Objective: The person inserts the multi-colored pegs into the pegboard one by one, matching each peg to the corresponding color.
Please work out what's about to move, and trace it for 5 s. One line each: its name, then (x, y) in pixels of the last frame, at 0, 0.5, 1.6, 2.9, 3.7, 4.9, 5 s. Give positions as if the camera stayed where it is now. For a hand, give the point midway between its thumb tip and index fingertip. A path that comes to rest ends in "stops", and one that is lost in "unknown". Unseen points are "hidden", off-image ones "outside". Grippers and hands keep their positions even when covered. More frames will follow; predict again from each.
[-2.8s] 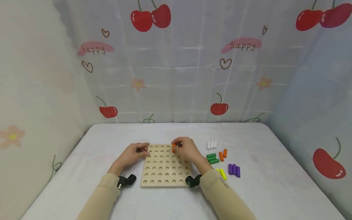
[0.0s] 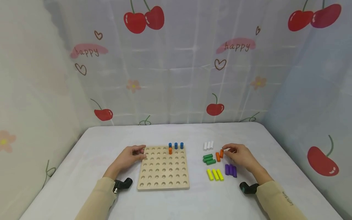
orange peg: (222, 154) (222, 154) (227, 152) (209, 146) (190, 144) (176, 148) (176, 148)
right hand: (225, 152) (223, 154) (228, 151) (209, 145) (190, 142) (177, 147) (177, 147)

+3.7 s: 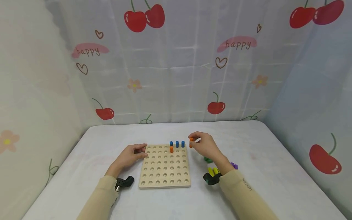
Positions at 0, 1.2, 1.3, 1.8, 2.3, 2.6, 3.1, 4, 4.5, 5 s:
orange peg: (191, 143) (178, 147) stops
right hand: (191, 140) (178, 146) (178, 146) (178, 147) (177, 147) (177, 148) (178, 147) (194, 145) (207, 146) (214, 147)

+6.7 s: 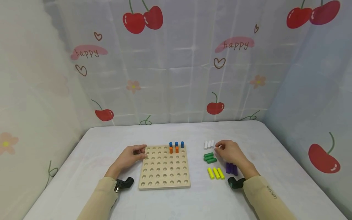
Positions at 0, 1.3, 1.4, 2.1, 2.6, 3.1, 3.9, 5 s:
orange peg: (219, 152) (194, 147) (192, 148) (184, 149) stops
right hand: (217, 149) (194, 144) (191, 145) (183, 146) (182, 147) (183, 147) (196, 149) (216, 155)

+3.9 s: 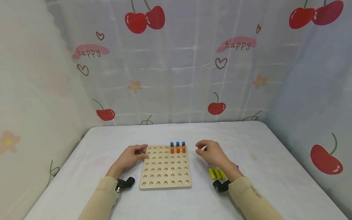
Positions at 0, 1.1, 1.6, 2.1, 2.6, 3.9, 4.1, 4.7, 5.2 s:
purple peg: (237, 167) (237, 167) (237, 167) (237, 167) (237, 167) (240, 172) (241, 172) (243, 171) (240, 166)
right hand: (198, 149) (218, 155) (228, 159) (234, 160) (236, 164) (238, 167) (238, 167) (240, 165) (239, 162)

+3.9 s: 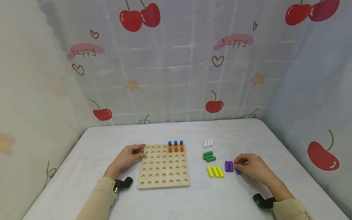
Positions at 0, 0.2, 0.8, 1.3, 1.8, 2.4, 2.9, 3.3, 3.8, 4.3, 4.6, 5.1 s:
purple peg: (238, 170) (239, 171) (240, 169) (237, 165) (231, 158) (219, 155) (208, 153) (198, 153) (189, 153) (180, 151) (174, 152) (171, 152)
right hand: (236, 166) (236, 165) (238, 163) (236, 160) (232, 156) (220, 153) (208, 151) (199, 151) (189, 151) (180, 149) (175, 149) (171, 150)

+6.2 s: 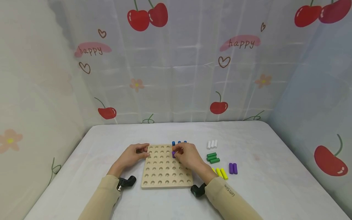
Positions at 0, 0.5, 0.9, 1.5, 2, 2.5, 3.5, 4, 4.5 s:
right hand: (175, 152) (176, 154) (182, 155) (188, 160) (198, 163) (209, 164) (226, 162) (233, 162) (235, 163)

